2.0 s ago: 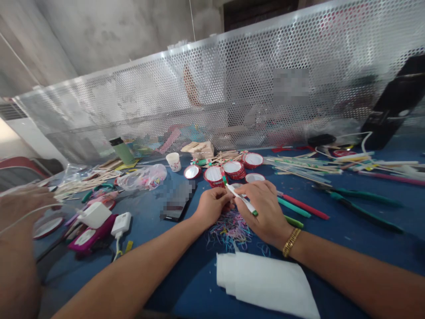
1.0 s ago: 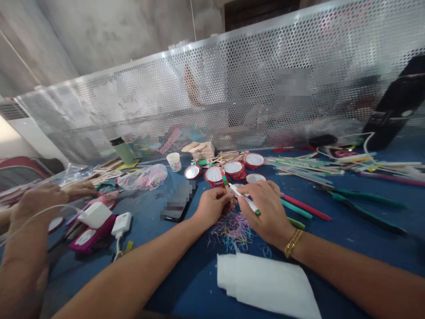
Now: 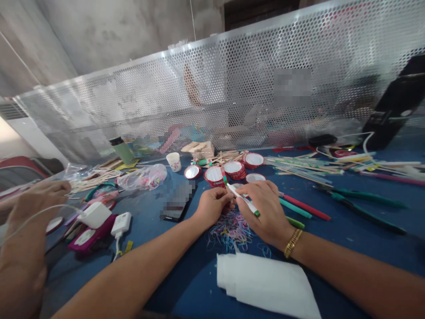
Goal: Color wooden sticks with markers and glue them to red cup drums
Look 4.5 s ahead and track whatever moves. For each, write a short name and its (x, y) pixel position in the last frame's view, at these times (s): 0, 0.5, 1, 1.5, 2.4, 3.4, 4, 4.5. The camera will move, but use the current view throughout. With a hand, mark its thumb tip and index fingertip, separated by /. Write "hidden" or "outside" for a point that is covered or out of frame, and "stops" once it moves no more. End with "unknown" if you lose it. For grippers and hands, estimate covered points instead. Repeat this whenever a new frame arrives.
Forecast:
white marker with green end: (243, 199) (245, 198) (245, 199) (246, 197) (245, 199) (249, 194) (252, 192) (253, 192)
left hand: (237, 193)/(233, 201) (238, 193)/(233, 202) (239, 194)/(234, 202) (238, 194)/(234, 202) (239, 194)/(235, 203) (238, 192)/(234, 200) (240, 190)/(240, 196) (239, 188)/(236, 197)

